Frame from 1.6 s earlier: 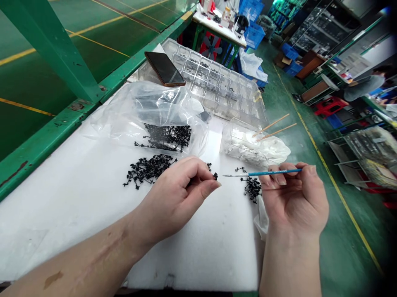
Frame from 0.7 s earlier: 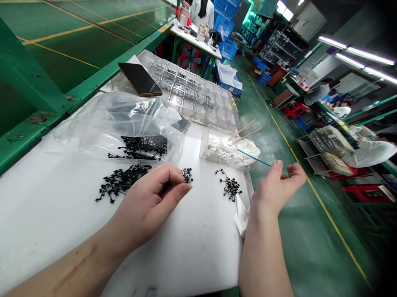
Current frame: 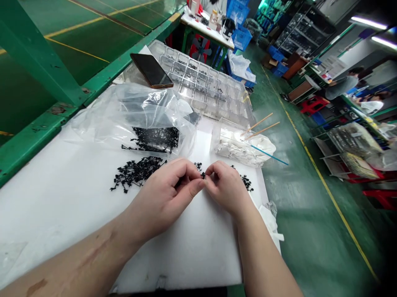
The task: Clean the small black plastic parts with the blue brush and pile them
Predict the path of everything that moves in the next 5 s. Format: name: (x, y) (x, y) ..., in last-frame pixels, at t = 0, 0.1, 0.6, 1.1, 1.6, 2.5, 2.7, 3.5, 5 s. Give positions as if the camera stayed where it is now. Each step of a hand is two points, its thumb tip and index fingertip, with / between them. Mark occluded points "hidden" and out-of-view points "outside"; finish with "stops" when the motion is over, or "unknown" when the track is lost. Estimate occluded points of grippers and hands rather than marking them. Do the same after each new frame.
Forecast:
small black plastic stem: (203, 175) (204, 177) (203, 174) (207, 182) (209, 183) (208, 183) (208, 184) (219, 179) (206, 185)
left hand: (203, 179)/(198, 187) (204, 179)/(198, 188) (203, 179)/(197, 186) (205, 184)/(201, 193) (205, 185)/(202, 194) (204, 186)/(204, 193) (204, 186)/(204, 194) (196, 172)/(200, 167) (208, 182)/(207, 182)
right hand: (207, 178)/(208, 180) (208, 178)/(206, 179) (204, 180)/(202, 181) (216, 183)/(218, 178) (211, 186)/(211, 182) (210, 188)/(211, 184) (209, 188)/(211, 185) (225, 180)/(227, 179) (205, 192)/(205, 184)

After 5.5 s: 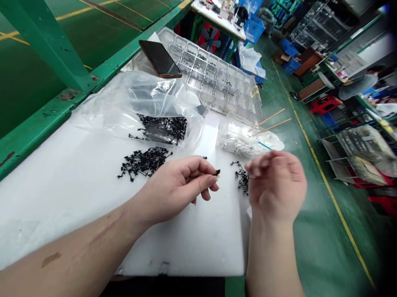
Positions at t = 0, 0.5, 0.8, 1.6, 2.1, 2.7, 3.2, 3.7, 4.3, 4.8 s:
blue brush: (265, 146) (273, 151) (282, 149) (260, 162) (252, 162) (255, 161) (283, 147) (270, 151) stops
small black plastic stem: (217, 172) (213, 173) (211, 170) (209, 164) (209, 165) (209, 163) (208, 168) (202, 156) (204, 160) (206, 157)
left hand: (217, 177)/(215, 182) (216, 173)/(209, 181) (214, 170)/(208, 179) (212, 168)/(208, 174) (212, 169)/(208, 175) (213, 169)/(209, 175) (212, 171)/(207, 178) (209, 158)/(202, 166) (208, 155)/(198, 160) (211, 162)/(205, 169)
right hand: (274, 160)/(274, 158) (295, 156)/(288, 165) (313, 157)/(304, 165) (307, 158)/(297, 163) (295, 159)/(289, 162) (295, 160)/(290, 162) (314, 158)/(308, 166) (309, 158)/(316, 160) (208, 166)/(206, 166) (211, 167)/(210, 168)

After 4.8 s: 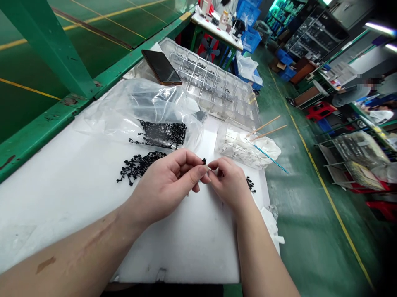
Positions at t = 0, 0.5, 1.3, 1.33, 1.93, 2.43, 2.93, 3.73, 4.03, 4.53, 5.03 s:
blue brush: (267, 156) (267, 156) (267, 156) (267, 156) (267, 156) (267, 156) (267, 156) (267, 156) (269, 158) (270, 147) (248, 165)
small black plastic stem: (204, 162) (203, 163) (214, 177) (214, 177) (215, 178) (215, 179) (209, 177) (207, 171) (208, 173) (204, 169) (203, 169)
left hand: (209, 167)/(203, 174) (209, 166)/(203, 173) (211, 182)/(210, 189) (210, 182)/(210, 189) (204, 179)/(212, 185) (207, 180)/(208, 183) (208, 173)/(207, 174) (210, 173)/(206, 166) (211, 175)/(204, 167) (204, 169)/(198, 160) (203, 172)/(190, 166)
right hand: (209, 172)/(209, 172) (210, 172)/(212, 174) (215, 181)/(219, 173) (215, 181)/(219, 173) (212, 183)/(214, 174) (216, 185)/(221, 182) (210, 184)/(211, 181) unknown

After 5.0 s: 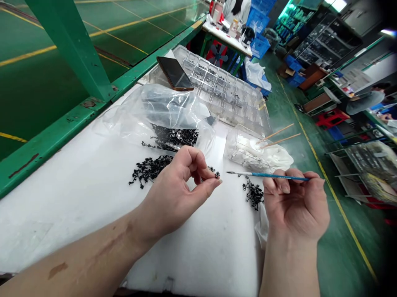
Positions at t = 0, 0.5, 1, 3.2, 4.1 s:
blue brush: (270, 176) (264, 180) (263, 178) hidden (283, 165)

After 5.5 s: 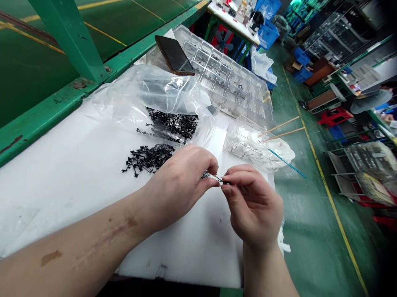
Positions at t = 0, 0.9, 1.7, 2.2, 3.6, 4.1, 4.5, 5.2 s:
crumpled white tissue: (282, 239) (282, 239) (278, 240) (283, 249) stops
left hand: (212, 176)/(211, 181) (211, 157)/(206, 159) (218, 167)/(212, 163) (247, 204)/(247, 189) (159, 167)/(164, 152) (158, 163)/(163, 153) (154, 156)/(159, 146) (149, 139)/(154, 132)
right hand: (222, 186)/(224, 182) (299, 171)/(282, 165) (252, 233)/(258, 231) (248, 226)/(254, 227) (259, 238)/(252, 222) (258, 239)/(251, 229) stops

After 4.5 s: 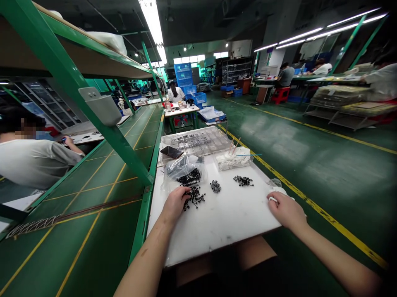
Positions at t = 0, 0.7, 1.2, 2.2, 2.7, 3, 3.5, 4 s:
small black plastic stem: hidden (186, 190) (177, 186) (188, 185) (190, 187) (192, 185) (180, 188) (183, 191)
left hand: (191, 194)/(190, 189) (186, 188)/(185, 185) (177, 184)/(177, 181) (189, 185)/(187, 183) (191, 187)/(189, 185) (194, 187)/(191, 185) (182, 177)/(184, 176) (183, 180)/(186, 179)

